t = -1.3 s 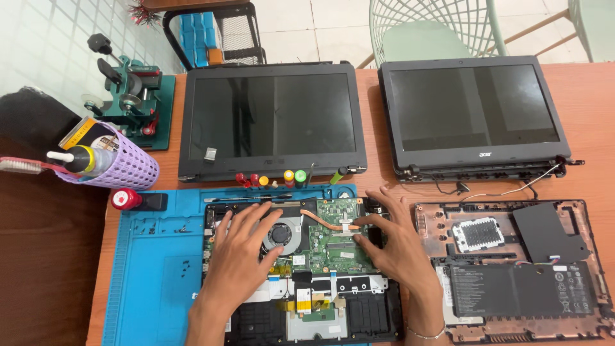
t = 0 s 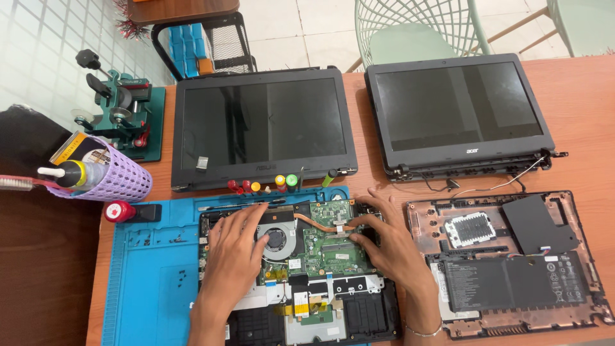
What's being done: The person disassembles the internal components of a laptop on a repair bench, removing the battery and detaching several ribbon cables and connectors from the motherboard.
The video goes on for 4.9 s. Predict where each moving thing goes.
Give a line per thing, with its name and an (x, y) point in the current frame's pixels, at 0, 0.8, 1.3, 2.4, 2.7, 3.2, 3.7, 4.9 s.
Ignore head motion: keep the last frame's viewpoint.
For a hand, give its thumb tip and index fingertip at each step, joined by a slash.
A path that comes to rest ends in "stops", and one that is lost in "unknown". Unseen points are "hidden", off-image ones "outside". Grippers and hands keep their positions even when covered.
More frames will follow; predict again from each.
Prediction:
copper heat pipe heatsink with black fins: (308, 220) (307, 221) (313, 220) (480, 249) (486, 240) (487, 231) (487, 228) (495, 231)
left hand: (267, 237)/(262, 203) (272, 228)/(267, 206) (274, 225)/(269, 205) (448, 230)/(445, 225) (464, 239)/(459, 220) (450, 244)/(452, 225) (456, 247)/(459, 225) (456, 246)/(456, 227)
right hand: (351, 239)/(350, 228) (351, 239)/(352, 228) (357, 237)/(357, 225) (536, 256)/(536, 248) (538, 241)/(536, 236) (556, 219)/(552, 213) (543, 210)/(545, 200) (553, 213)/(558, 199)

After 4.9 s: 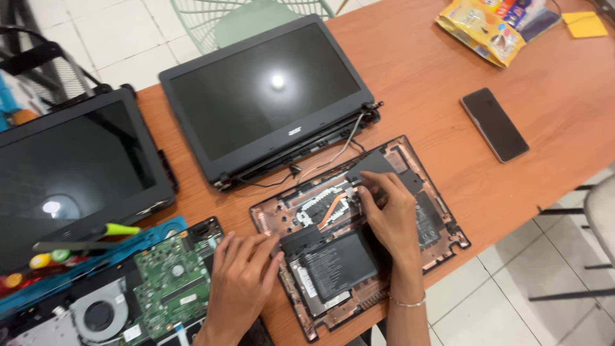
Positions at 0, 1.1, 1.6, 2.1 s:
copper heat pipe heatsink with black fins: (325, 220) (312, 227) stops
left hand: (279, 258)/(274, 238) outside outside outside
right hand: (360, 187)/(362, 172) (179, 304)/(175, 273) outside outside/(105, 336)

